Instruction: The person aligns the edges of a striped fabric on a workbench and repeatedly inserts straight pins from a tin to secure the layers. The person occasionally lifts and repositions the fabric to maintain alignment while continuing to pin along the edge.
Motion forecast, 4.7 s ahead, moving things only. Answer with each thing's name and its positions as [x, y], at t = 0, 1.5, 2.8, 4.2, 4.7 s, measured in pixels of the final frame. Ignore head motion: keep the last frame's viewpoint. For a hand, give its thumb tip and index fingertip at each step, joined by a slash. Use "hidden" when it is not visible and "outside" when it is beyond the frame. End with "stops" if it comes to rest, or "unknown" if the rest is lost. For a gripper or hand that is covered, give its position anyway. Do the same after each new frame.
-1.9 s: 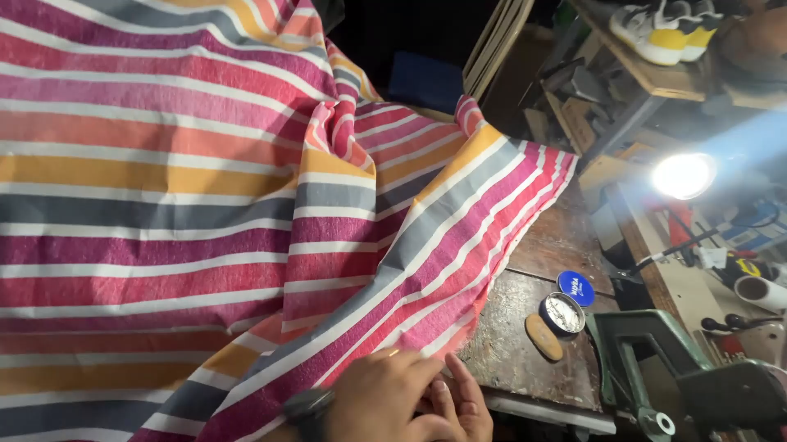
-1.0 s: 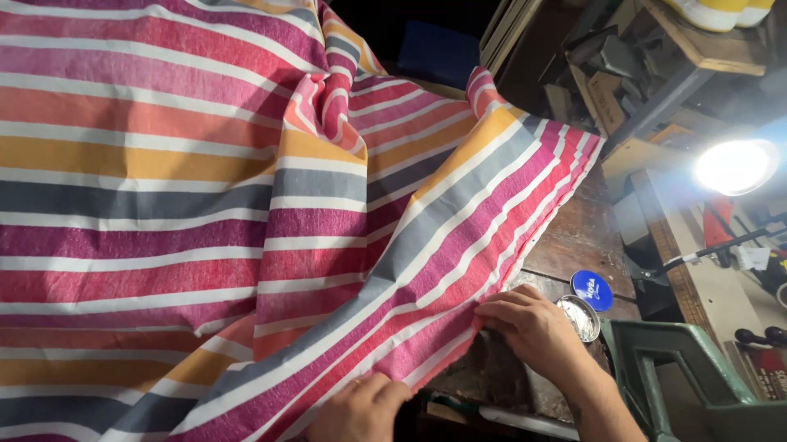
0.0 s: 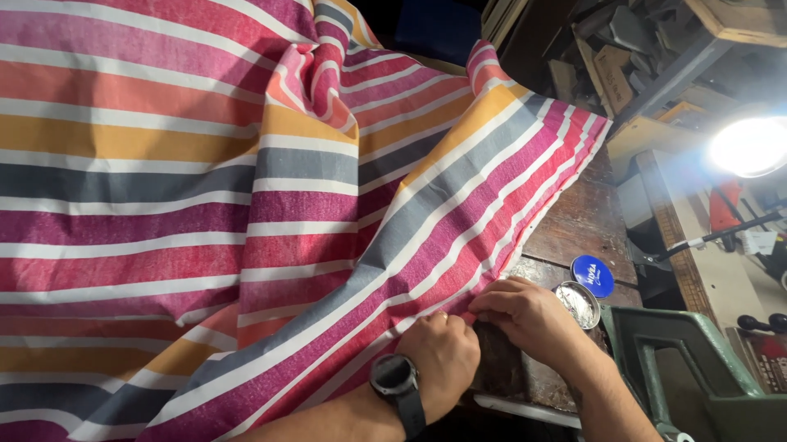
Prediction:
left hand: [461, 339]/[461, 343] [459, 320]/[463, 311] [469, 325]/[469, 294] [459, 321]/[474, 313] [448, 319]/[463, 319]
right hand: [476, 315]/[470, 312] [491, 309]/[477, 305] [495, 330]/[487, 295] [480, 353]/[473, 306] [515, 330]/[495, 286]

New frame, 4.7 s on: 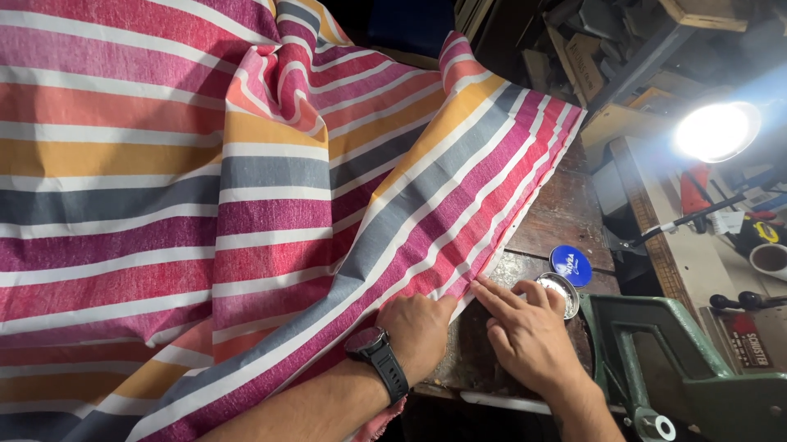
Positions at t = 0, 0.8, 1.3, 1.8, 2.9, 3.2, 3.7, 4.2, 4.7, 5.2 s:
left hand: [427, 318]/[442, 317] [441, 313]/[456, 302] [426, 321]/[443, 290] [434, 339]/[432, 304] [422, 346]/[425, 352] [433, 353]/[430, 347] [413, 339]/[417, 350] [422, 342]/[423, 351] [412, 339]/[421, 334] [429, 331]/[423, 340]
right hand: [492, 325]/[472, 282] [483, 333]/[464, 295] [476, 343]/[463, 297] [463, 347]/[452, 305] [466, 345]/[452, 306] [463, 343]/[449, 309] [462, 325]/[438, 311] [458, 320]/[437, 313] [464, 321]/[444, 322] [474, 309]/[466, 299]

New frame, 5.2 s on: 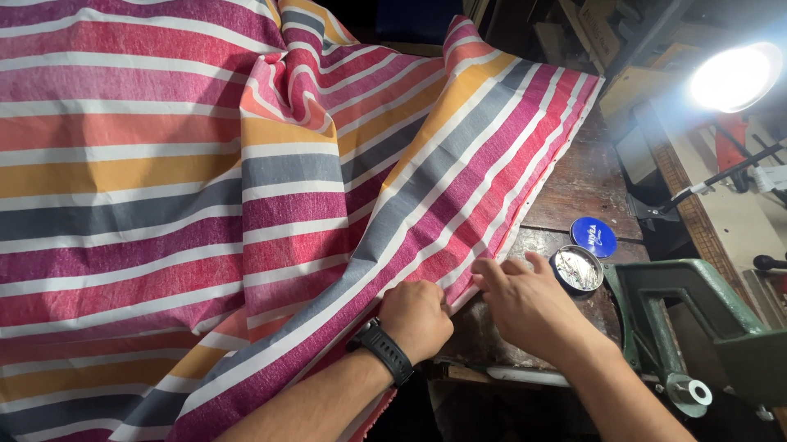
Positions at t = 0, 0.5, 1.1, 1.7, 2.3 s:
left hand: [444, 310]/[439, 319] [448, 317]/[454, 305] [455, 307]/[446, 309] [464, 301]/[447, 308] [463, 300]/[444, 295]
right hand: [484, 283]/[476, 275] [483, 325]/[464, 288] [478, 289]/[465, 273] [470, 281]/[472, 285] [486, 297]/[464, 279]

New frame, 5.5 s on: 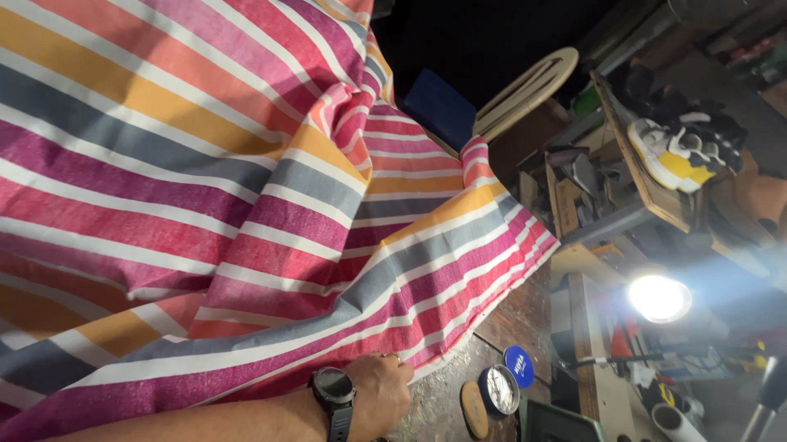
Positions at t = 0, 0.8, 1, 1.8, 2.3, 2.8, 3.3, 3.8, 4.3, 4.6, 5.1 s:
striped fabric: [271, 214] [265, 216] [265, 215] [268, 214] [269, 214] [269, 215] [271, 215] [274, 216] [281, 218] [280, 215] [288, 218]
straight pin: hidden hidden hidden hidden [511, 388] [426, 386] [439, 369] [445, 370] [445, 372] [440, 375] [440, 379]
left hand: [398, 406]/[386, 406] [398, 392]/[382, 394] [390, 403]/[382, 394] [390, 402]/[387, 400] [405, 382]/[399, 384] [411, 391]/[403, 382] [403, 383]/[403, 389] [409, 382]/[408, 396] [421, 390]/[421, 397] [421, 385]/[415, 398] [425, 382]/[416, 396]
right hand: [533, 409]/[537, 389] [500, 392]/[501, 376] [505, 389]/[501, 378] [522, 384]/[516, 375] [522, 390]/[513, 389] [444, 382]/[438, 382] [444, 366]/[438, 362] [453, 371]/[448, 365] [453, 374]/[449, 363] [448, 377]/[448, 366] [447, 379]/[448, 370]

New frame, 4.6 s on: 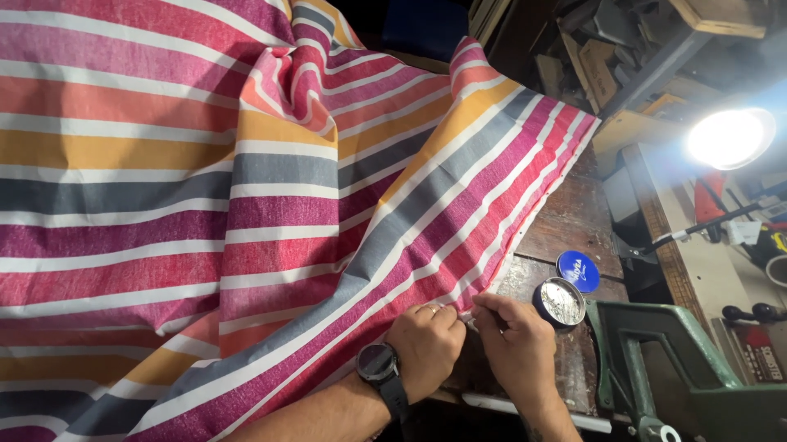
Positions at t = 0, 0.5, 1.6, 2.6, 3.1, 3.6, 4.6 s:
straight pin: [470, 311] [472, 316] [469, 319] [473, 321] [471, 320] [479, 318] [484, 320]
left hand: [451, 327]/[450, 340] [455, 323]/[450, 338] [454, 320]/[450, 322] [456, 320]/[456, 317] [460, 322]/[458, 322] [470, 327]/[468, 329] [471, 323]/[472, 327]
right hand: [479, 310]/[476, 299] [477, 313]/[474, 305] [477, 319]/[471, 312] [482, 322]/[474, 313] [479, 318]/[477, 316] [486, 319]/[476, 317] [486, 322]/[489, 322]

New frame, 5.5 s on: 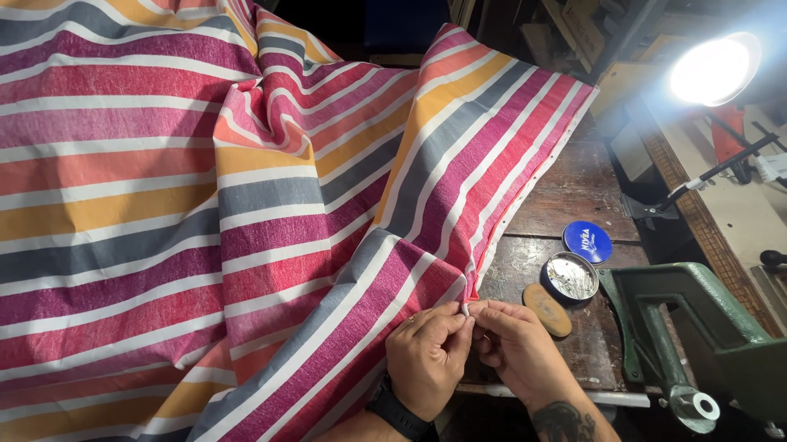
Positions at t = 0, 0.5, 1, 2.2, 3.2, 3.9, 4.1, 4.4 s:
left hand: [470, 318]/[465, 317] [468, 317]/[463, 315] [468, 316]/[462, 316] [457, 328]/[454, 307] [348, 417]/[368, 375] [403, 400]/[394, 377] [409, 386]/[409, 391] [420, 373]/[409, 375]
right hand: [471, 309]/[469, 320] [475, 307]/[476, 315] [482, 322]/[485, 298] [491, 310]/[493, 292] [473, 292]/[491, 276] [427, 362]/[412, 355] [431, 366]/[419, 357] [440, 351]/[427, 355]

